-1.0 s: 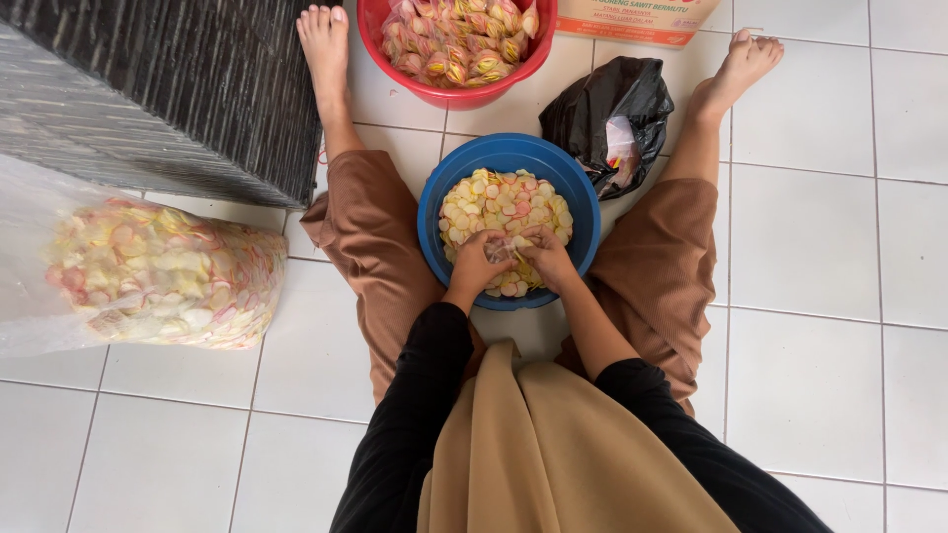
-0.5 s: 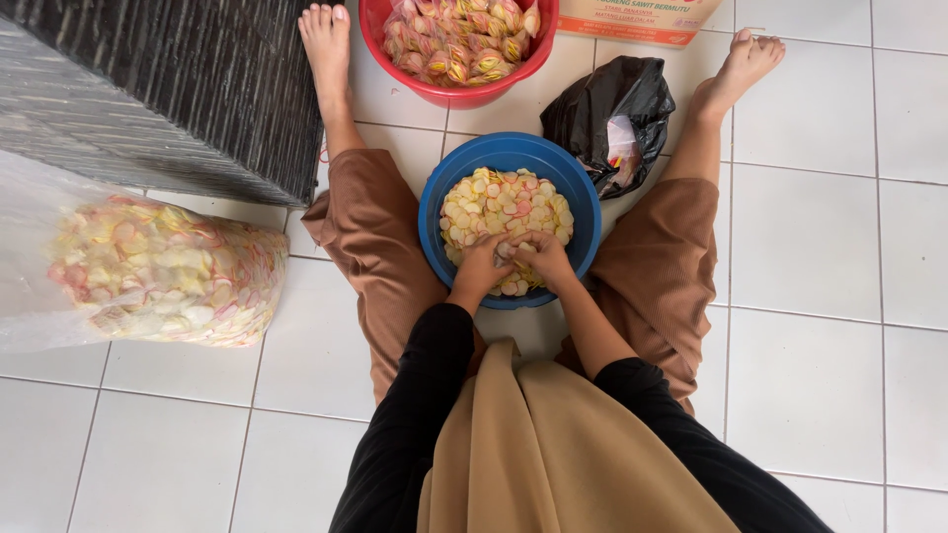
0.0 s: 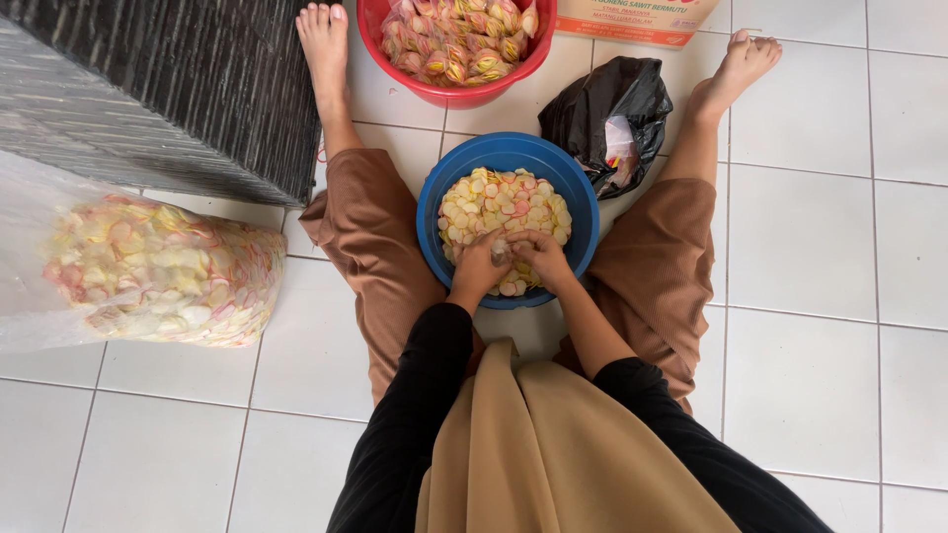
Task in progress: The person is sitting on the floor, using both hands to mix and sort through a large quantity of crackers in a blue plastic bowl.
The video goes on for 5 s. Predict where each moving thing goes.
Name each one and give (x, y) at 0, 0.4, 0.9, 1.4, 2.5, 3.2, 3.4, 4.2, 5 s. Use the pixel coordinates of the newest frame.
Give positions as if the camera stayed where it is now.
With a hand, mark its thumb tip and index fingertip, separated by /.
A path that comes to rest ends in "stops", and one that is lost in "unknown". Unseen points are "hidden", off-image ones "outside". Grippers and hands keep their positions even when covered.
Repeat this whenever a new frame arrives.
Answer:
small clear plastic cracker pouch: (501, 252) (501, 252) (503, 255) (501, 253) (479, 238) (491, 243) (498, 249) (497, 245) (502, 256)
small handful of pale crackers: hidden hidden hidden hidden hidden (533, 235) (516, 243) stops
left hand: (508, 257)/(502, 227) (507, 260)/(502, 227) (512, 263)/(507, 228) (505, 260)/(502, 227) (495, 242)/(479, 221) (499, 250)/(494, 233) (503, 253)/(502, 229) (506, 242)/(505, 228) (510, 262)/(509, 226)
right hand: (514, 245)/(506, 237) (508, 249)/(508, 239) (508, 248)/(510, 239) (511, 251)/(505, 238) (499, 262)/(509, 218) (520, 232)/(528, 219) (505, 243)/(506, 225) (511, 239)/(509, 226) (512, 244)/(515, 237)

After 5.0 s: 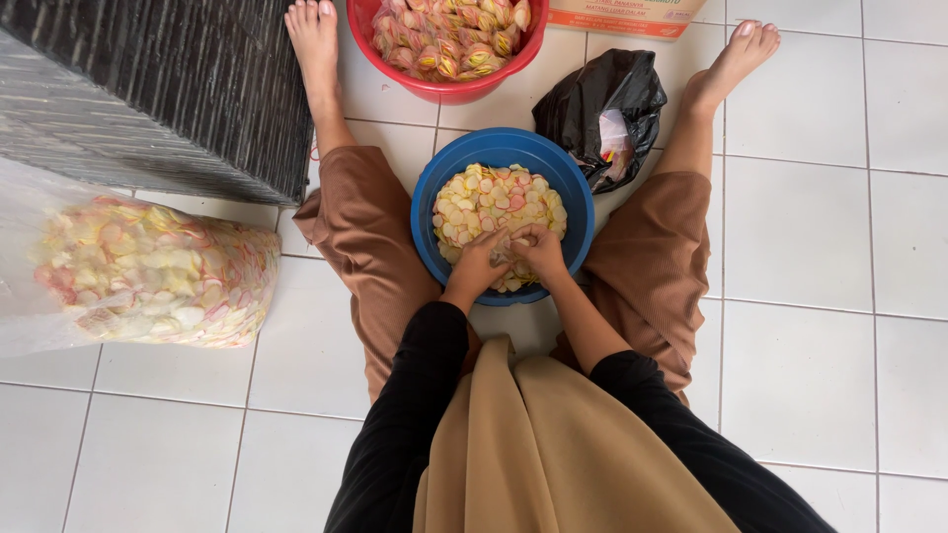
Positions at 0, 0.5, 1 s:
left hand: (508, 259)/(506, 223) (502, 251)/(497, 219) (491, 235)/(495, 219)

